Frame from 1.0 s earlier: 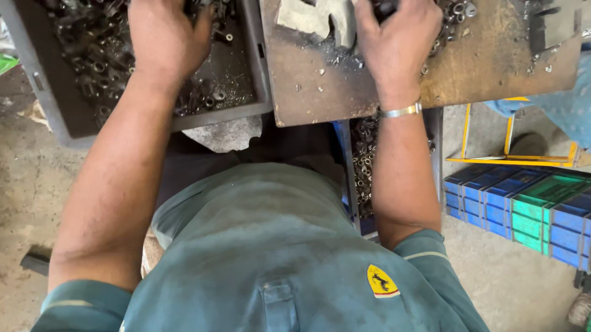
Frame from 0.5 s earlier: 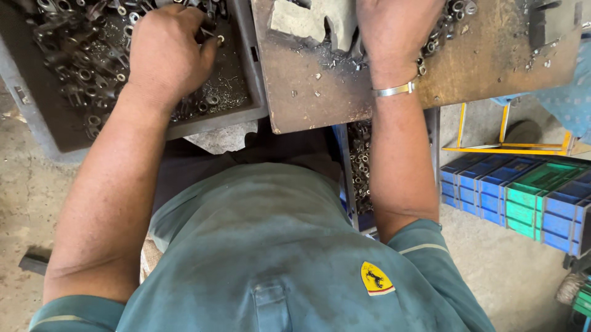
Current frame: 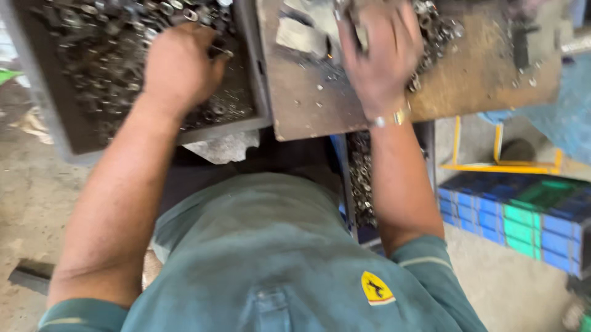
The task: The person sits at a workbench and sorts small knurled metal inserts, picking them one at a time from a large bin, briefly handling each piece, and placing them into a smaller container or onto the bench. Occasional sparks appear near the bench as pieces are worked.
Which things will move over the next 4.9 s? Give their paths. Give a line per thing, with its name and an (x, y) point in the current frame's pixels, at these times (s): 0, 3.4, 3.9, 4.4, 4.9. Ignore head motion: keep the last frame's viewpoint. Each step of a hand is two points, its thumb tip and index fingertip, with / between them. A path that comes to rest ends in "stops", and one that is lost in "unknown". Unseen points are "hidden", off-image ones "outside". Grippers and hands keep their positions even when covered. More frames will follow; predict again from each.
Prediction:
large grey plastic bin of metal parts: (143, 60) (114, 55) (148, 62) (157, 59) (184, 75)
right hand: (349, 15)/(363, 17) (211, 169)/(186, 165) (187, 183)/(160, 186) (184, 177)/(153, 168) (236, 173)/(225, 162)

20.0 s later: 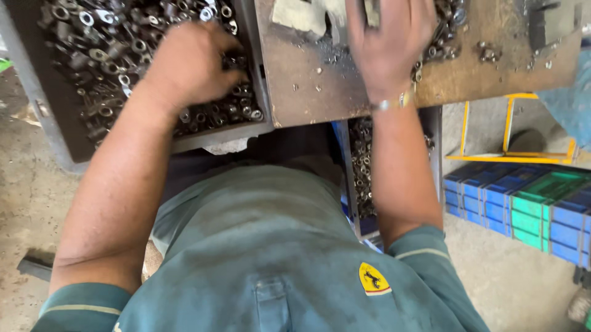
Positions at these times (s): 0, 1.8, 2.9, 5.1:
left hand: (239, 78)/(236, 48) (243, 42)/(239, 36) (206, 30)/(199, 19) (233, 52)/(227, 36)

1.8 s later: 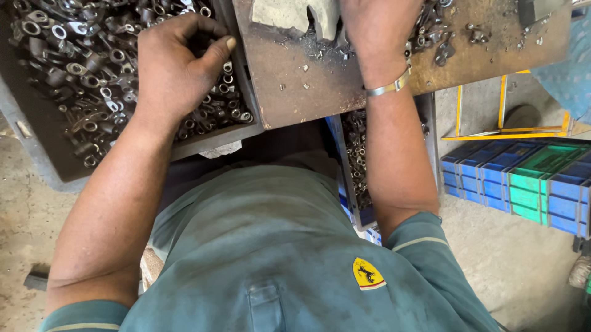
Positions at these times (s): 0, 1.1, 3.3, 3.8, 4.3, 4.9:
left hand: (226, 42)/(221, 36) (186, 32)/(178, 22) (217, 53)/(209, 37) (206, 46)/(198, 31) (211, 57)/(195, 40) (217, 50)/(207, 30)

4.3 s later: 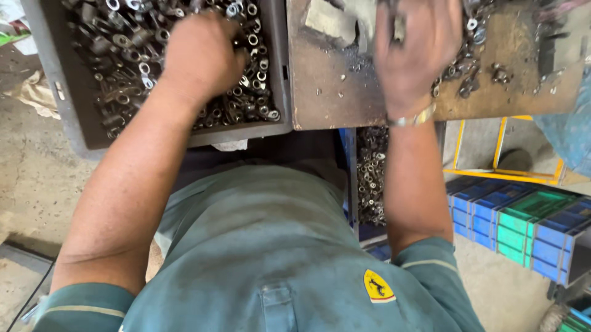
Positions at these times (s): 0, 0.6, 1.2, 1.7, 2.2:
left hand: (244, 55)/(232, 36) (256, 49)/(251, 29) (263, 55)/(253, 37) (261, 69)/(248, 53) (245, 88)/(247, 69)
right hand: (387, 5)/(403, 8) (448, 29)/(483, 24) unknown

